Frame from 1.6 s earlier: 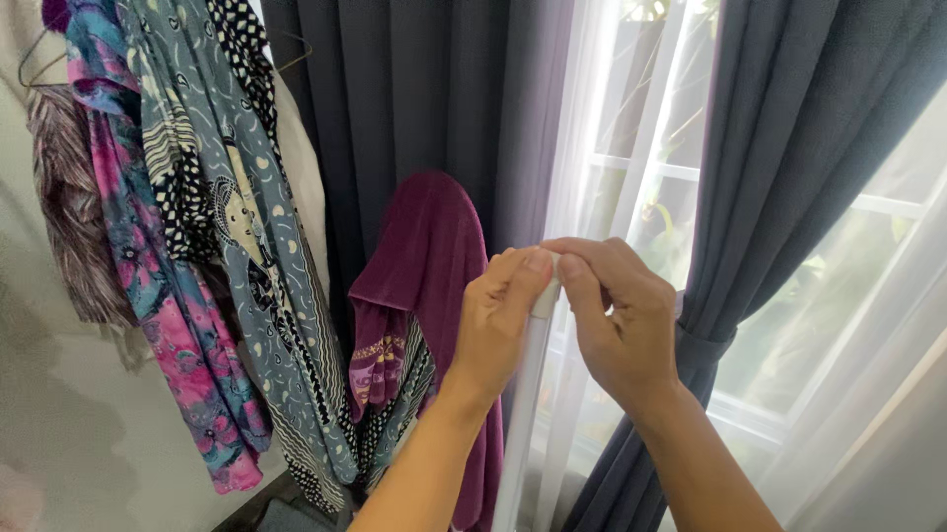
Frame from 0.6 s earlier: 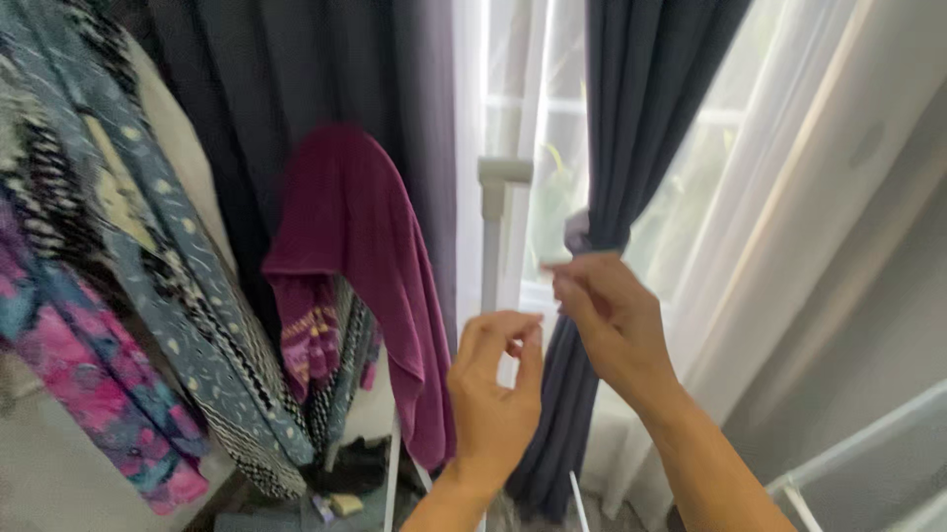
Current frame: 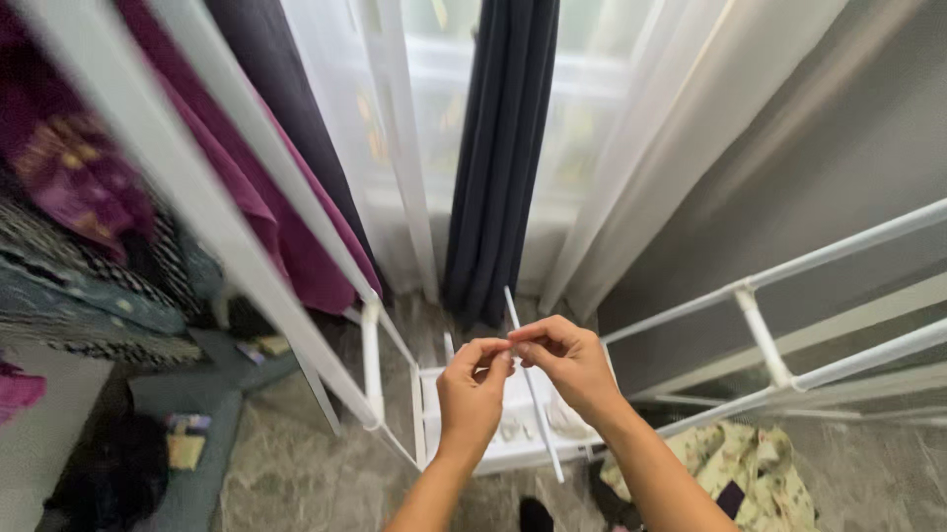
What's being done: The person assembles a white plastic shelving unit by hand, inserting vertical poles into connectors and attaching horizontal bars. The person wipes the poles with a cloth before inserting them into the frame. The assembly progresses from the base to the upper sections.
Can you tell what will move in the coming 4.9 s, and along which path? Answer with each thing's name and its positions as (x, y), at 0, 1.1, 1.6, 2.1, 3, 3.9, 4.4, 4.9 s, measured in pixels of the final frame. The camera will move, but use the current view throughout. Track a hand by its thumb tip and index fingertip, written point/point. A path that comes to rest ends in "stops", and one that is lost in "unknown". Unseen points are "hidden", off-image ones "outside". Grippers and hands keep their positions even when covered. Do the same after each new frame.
white plastic three-way connector: (507, 430) (519, 402) (567, 321) outside outside outside outside outside
left hand: (505, 355)/(508, 348) (494, 414)/(496, 409) (562, 332)/(560, 308) (888, 290)/(886, 255) outside outside outside outside
right hand: (524, 348)/(518, 339) (522, 404)/(523, 397) (583, 336)/(579, 330) outside outside outside outside outside

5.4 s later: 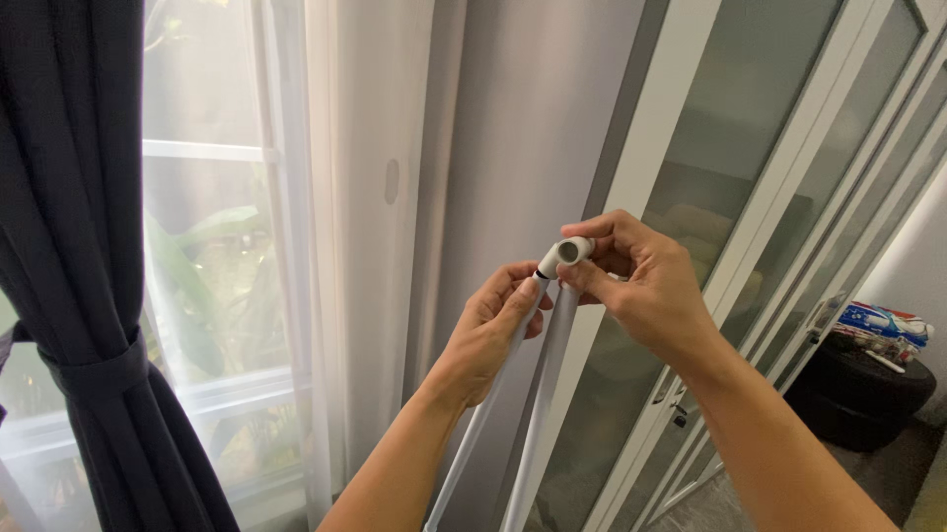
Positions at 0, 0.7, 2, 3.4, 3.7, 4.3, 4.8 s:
left hand: (534, 280)/(552, 276) (541, 280)/(557, 266) (550, 221)/(609, 231) outside outside outside outside
right hand: (566, 265)/(563, 241) (559, 269)/(547, 240) (585, 261)/(576, 218) outside outside outside outside

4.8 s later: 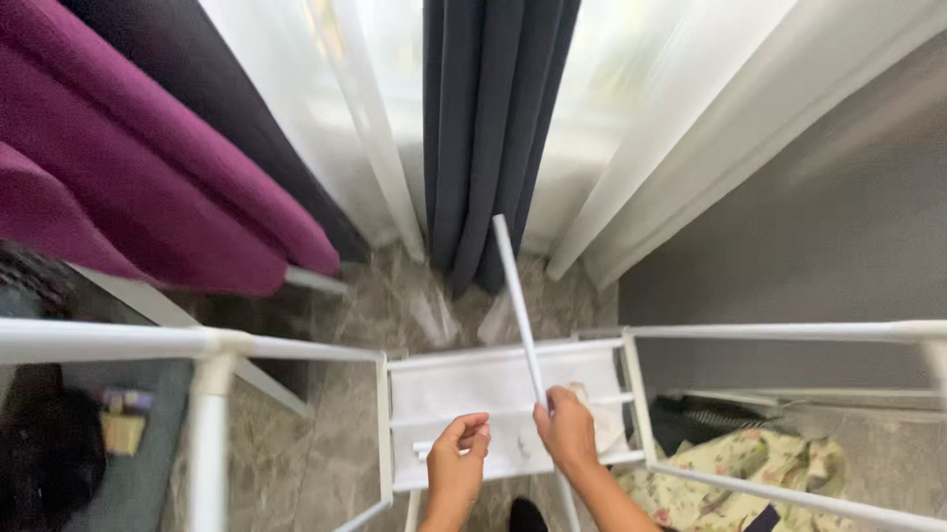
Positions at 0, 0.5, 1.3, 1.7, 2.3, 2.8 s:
long white pole: (537, 384) (604, 370) hidden hidden hidden hidden
left hand: (486, 431)/(485, 419) (647, 389)/(644, 361) unknown
right hand: (539, 407)/(548, 403) (657, 491)/(667, 457) unknown

